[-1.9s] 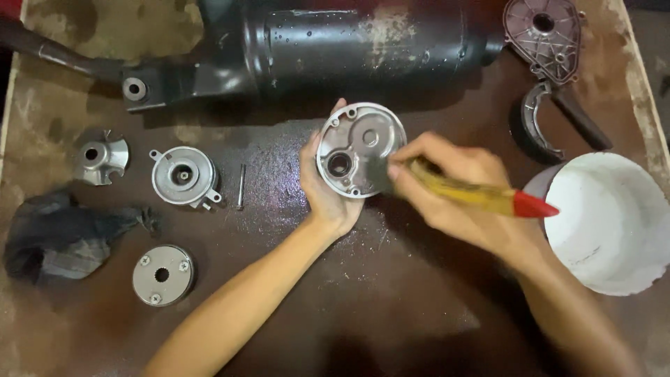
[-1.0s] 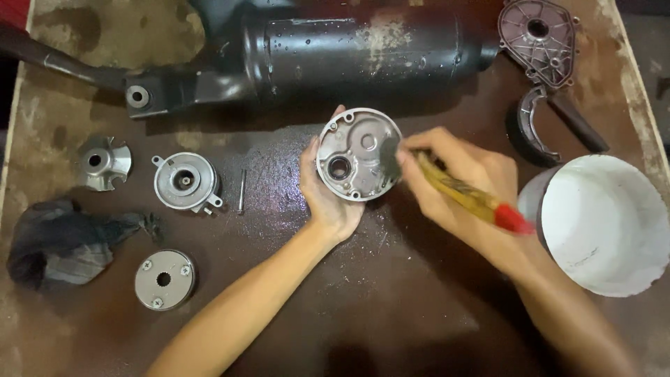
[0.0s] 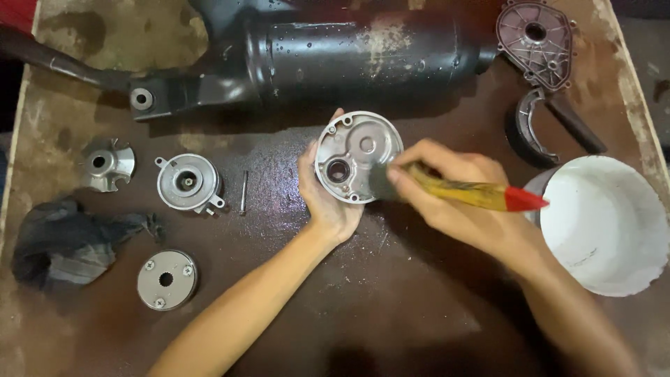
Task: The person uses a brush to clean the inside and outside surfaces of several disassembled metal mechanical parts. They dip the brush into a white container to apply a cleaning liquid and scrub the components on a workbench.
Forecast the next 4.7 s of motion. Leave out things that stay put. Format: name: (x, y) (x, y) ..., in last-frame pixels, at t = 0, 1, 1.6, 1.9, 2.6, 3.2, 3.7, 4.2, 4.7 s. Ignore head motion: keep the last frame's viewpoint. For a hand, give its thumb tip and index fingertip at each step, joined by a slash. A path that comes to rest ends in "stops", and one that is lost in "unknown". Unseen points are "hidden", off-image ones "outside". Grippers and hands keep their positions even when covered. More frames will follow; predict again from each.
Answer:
yellow paintbrush with red tip: (459, 192) (453, 201) (456, 197) (455, 193) (451, 203) (442, 200) (435, 208) (437, 202) (442, 201)
round silver metal gear cover: (359, 156) (356, 157) (357, 156) (357, 156) (359, 159) (377, 168) stops
left hand: (310, 143)/(344, 114) (308, 144)/(340, 113) (308, 143)/(342, 113) (307, 143)/(340, 113) (311, 142)/(346, 113) (336, 142)/(373, 121) (345, 141)/(385, 132) (346, 142)/(383, 126) (343, 140)/(379, 122)
right hand: (395, 176)/(400, 169) (391, 187)/(393, 173) (392, 181)/(395, 167) (394, 171)/(397, 157) (387, 190)/(389, 175) (383, 182)/(381, 164) (373, 203)/(366, 181) (381, 184)/(393, 170) (388, 171)/(398, 156)

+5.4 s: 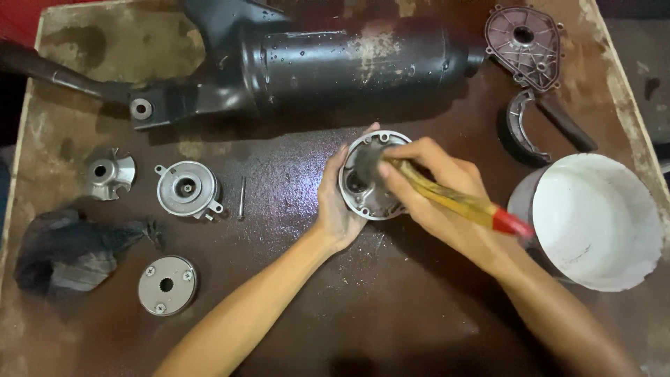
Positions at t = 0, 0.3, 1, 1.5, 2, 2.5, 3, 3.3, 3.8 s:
yellow paintbrush with red tip: (442, 196) (439, 197) (432, 202) (489, 193) (638, 210) (626, 210) (573, 238) (449, 211) (420, 191)
round silver metal gear cover: (379, 174) (380, 175) (378, 174) (365, 165) (362, 156) (342, 167) (358, 151) (363, 160) (359, 168)
left hand: (340, 144)/(378, 127) (340, 144)/(377, 126) (339, 145)/(376, 127) (322, 143)/(361, 129) (323, 136)/(378, 127) (325, 145)/(355, 136) (333, 147)/(353, 138) (332, 149)/(348, 114) (306, 141)/(352, 114)
right hand: (381, 177)/(387, 164) (382, 175)/(389, 157) (377, 186)/(382, 169) (423, 175)/(438, 169) (581, 199)/(585, 199) (564, 203)/(569, 209) (480, 202)/(487, 190) (397, 164)/(406, 154) (362, 156)/(367, 142)

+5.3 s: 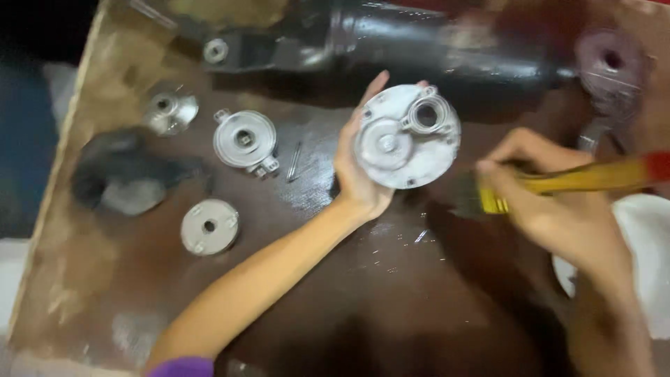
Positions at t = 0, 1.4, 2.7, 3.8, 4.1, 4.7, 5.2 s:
yellow paintbrush with red tip: (560, 181) (223, 269) (656, 71) outside (555, 213) (527, 194) (516, 191)
round silver metal gear cover: (407, 136) (137, 287) hidden (150, 271) stops
ribbed teardrop-shaped metal cover: (611, 71) (611, 71) (603, 71) (443, 158) (440, 157) (440, 157) (431, 150)
left hand: (356, 112)/(388, 71) (120, 243)/(110, 221) (583, 91)/(571, 77) (410, 135)/(425, 134) (404, 135)/(422, 138) (412, 134)/(420, 148) (402, 126)/(412, 136)
right hand: (478, 176)/(486, 179) (271, 274)/(283, 262) (622, 74)/(616, 74) (621, 226)/(614, 231) (503, 173)/(507, 172) (477, 166)/(477, 169) (468, 163)/(469, 168)

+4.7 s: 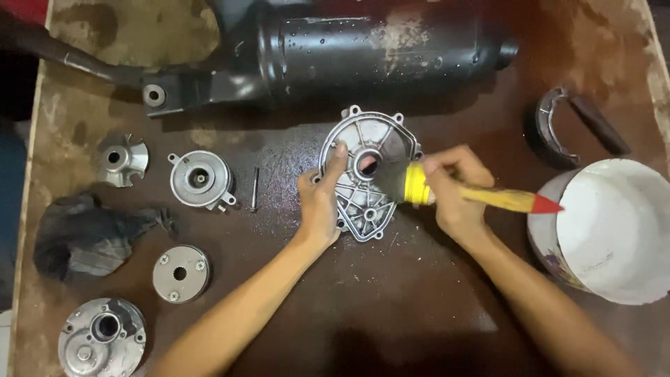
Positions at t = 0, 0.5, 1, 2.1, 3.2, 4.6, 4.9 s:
yellow paintbrush with red tip: (468, 193) (460, 189) (456, 180) (453, 182) (454, 179) (445, 190) (439, 191)
ribbed teardrop-shaped metal cover: (367, 173) (359, 167) (357, 169) (355, 166) stops
left hand: (341, 151)/(358, 161) (330, 144)/(347, 150) (328, 146)/(346, 152) (333, 145)/(341, 143) stops
right hand: (415, 171)/(417, 173) (408, 168)/(412, 171) (406, 165)/(409, 170) (411, 160)/(411, 162) (417, 158)/(421, 160) (411, 162)/(417, 163) (407, 165)/(416, 163)

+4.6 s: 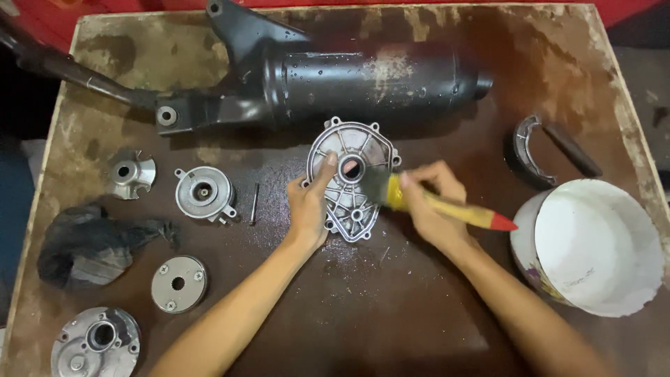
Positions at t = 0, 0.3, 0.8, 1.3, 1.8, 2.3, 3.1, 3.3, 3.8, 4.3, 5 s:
yellow paintbrush with red tip: (440, 205) (435, 206) (439, 208) (449, 189) (441, 197) (448, 196) (441, 198) (437, 203) (440, 203) (442, 199) (433, 200)
right hand: (407, 179)/(413, 180) (403, 181)/(412, 180) (409, 182)/(419, 184) (414, 175)/(434, 171) (424, 179)/(441, 186) (420, 178)/(436, 191) (405, 183)/(413, 178) (408, 184)/(414, 183) (406, 185)/(411, 186) (410, 183)/(414, 186) (408, 180)/(414, 179)

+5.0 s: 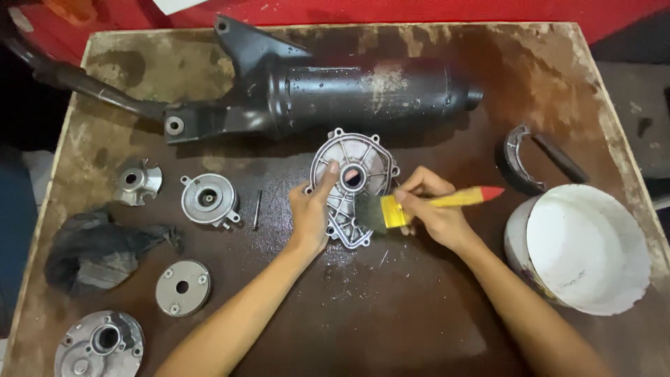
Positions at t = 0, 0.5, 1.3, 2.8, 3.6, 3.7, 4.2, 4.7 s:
yellow paintbrush with red tip: (429, 203) (402, 211) (398, 202) (613, 214) (520, 255) (454, 247) (433, 247) (434, 228)
left hand: (334, 168)/(341, 167) (315, 164)/(350, 175) (321, 165)/(342, 185) (307, 158)/(330, 162) (314, 162)/(338, 169) stops
right hand: (405, 184)/(410, 184) (368, 197)/(371, 189) (364, 195)/(366, 186) (584, 209)/(584, 210) (461, 229)/(464, 215) (409, 236)/(408, 224) (395, 234)/(395, 225) (400, 202)/(403, 193)

